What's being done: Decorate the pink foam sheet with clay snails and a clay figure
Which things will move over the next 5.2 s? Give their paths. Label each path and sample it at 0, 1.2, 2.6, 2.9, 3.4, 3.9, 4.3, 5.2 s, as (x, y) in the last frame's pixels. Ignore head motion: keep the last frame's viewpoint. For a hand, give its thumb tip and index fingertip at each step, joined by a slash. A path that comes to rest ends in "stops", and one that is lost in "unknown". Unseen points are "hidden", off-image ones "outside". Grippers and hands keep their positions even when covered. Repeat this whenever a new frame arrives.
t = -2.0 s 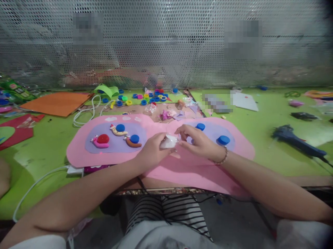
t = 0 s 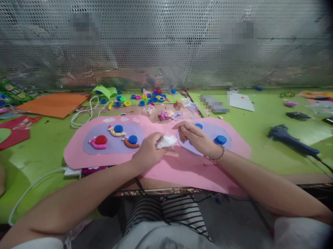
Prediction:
white clay in clear plastic bag: (167, 142) (165, 146) (165, 146) (176, 143) (174, 134) (172, 131) stops
peach clay roll: (172, 154) (172, 154) (172, 154) (172, 154) (171, 153) (171, 143) (166, 140) (166, 140)
left hand: (170, 147)/(166, 143) (173, 141)/(167, 145) (173, 145)/(167, 145) (176, 153)/(172, 144) (176, 155)/(173, 156) (174, 144)/(175, 143) (169, 139)/(170, 140) (168, 139)/(168, 141)
right hand: (181, 129)/(174, 131) (178, 148)/(171, 149) (174, 147)/(174, 151) (179, 131)/(178, 137) (177, 130)/(175, 129) (182, 128)/(174, 123) (176, 130)/(175, 133) (177, 130)/(172, 129)

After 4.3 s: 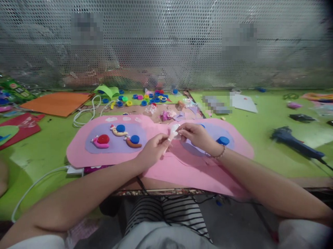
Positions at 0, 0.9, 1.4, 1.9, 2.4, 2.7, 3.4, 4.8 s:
white clay in clear plastic bag: (175, 131) (175, 131) (175, 131) (175, 131) (175, 131) (175, 131) (175, 132) (176, 144)
peach clay roll: (169, 140) (169, 140) (169, 140) (172, 142) (175, 156) stops
left hand: (171, 139)/(172, 140) (171, 139)/(170, 141) (171, 139)/(170, 141) (174, 144)/(172, 147) (176, 151)/(175, 148) (175, 142)/(176, 143) (176, 148)/(172, 148) (179, 155)/(175, 155)
right hand: (179, 131)/(177, 133) (179, 131)/(174, 130) (177, 134)/(180, 133) (178, 132)/(176, 131) (176, 137)/(175, 135) (176, 142)/(172, 142) (178, 133)/(176, 118) (182, 138)/(185, 147)

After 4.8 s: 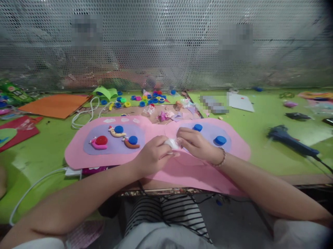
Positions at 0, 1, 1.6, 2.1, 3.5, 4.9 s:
white clay in clear plastic bag: (173, 144) (174, 150) (167, 138) (168, 138) (173, 129) (173, 129)
small white clay bit: hidden hidden hidden hidden (168, 134) (169, 143)
left hand: (176, 155)/(173, 155) (176, 161)/(174, 160) (172, 149)/(168, 151) (173, 150)/(169, 151) (168, 142)/(168, 137) (170, 141)/(172, 142)
right hand: (179, 138)/(182, 146) (172, 147)/(180, 152) (195, 113)/(191, 117) (180, 140)/(169, 136) (184, 129)/(176, 117) (174, 142)/(167, 142)

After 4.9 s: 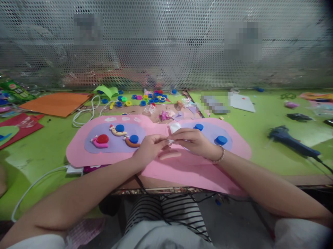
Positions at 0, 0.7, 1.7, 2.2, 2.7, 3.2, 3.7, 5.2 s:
left hand: (172, 141)/(173, 141) (172, 145)/(174, 145) (169, 137)/(171, 139) (167, 134)/(169, 138) (169, 136)/(166, 139) (169, 141)/(168, 140) (169, 137)/(166, 142) (170, 140)/(166, 141)
right hand: (175, 142)/(168, 141) (173, 148)/(166, 143) (181, 137)/(178, 136) (176, 142)/(167, 137) (179, 133)/(175, 133) (175, 137)/(180, 141) (176, 136)/(169, 135) (175, 137)/(171, 136)

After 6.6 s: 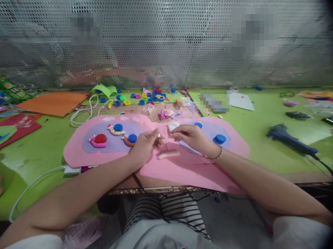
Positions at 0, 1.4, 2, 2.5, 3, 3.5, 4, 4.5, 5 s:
small white clay bit: (159, 136) (166, 138) (170, 140) (170, 141) (170, 140) (161, 137) (165, 137) stops
small white clay bit: (171, 133) (171, 138) hidden hidden hidden (182, 124) (176, 132) (176, 134) (175, 135)
left hand: (161, 129)/(163, 138) (166, 134)/(169, 139) (169, 139)/(171, 139) (169, 140)/(170, 143) (169, 140)/(169, 143) (163, 132)/(163, 138) (167, 138)/(163, 140) (167, 138)/(166, 143) (168, 138)/(166, 139)
right hand: (173, 135)/(170, 135) (171, 140)/(170, 138) (172, 141)/(168, 140) (171, 143)/(166, 140) (171, 144)/(167, 141) (182, 122)/(181, 121) (175, 133)/(175, 132) (173, 136)/(175, 136) (173, 136)/(173, 136)

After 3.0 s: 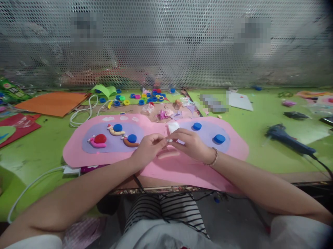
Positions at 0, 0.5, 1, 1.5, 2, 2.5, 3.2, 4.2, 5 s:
small white clay bit: (170, 140) (161, 137) (165, 137) (165, 139) (166, 139) (166, 138) (163, 136) (167, 140) (169, 142)
small white clay bit: hidden (182, 124) (175, 132) (175, 134) (174, 135) (171, 134) (174, 133) (171, 137) hidden
left hand: (168, 140)/(169, 144) (162, 132)/(162, 138) (167, 138)/(163, 140) (167, 138)/(166, 144) (168, 138)/(166, 139) (168, 139)/(167, 139) (165, 135)/(168, 135) (169, 140)/(170, 138) (170, 142)/(170, 146)
right hand: (170, 144)/(167, 142) (182, 122)/(181, 121) (174, 133)/(174, 132) (173, 136)/(175, 136) (173, 136)/(172, 136) (173, 135)/(170, 136) (173, 135)/(167, 133) (172, 139)/(167, 136) (171, 144)/(166, 142)

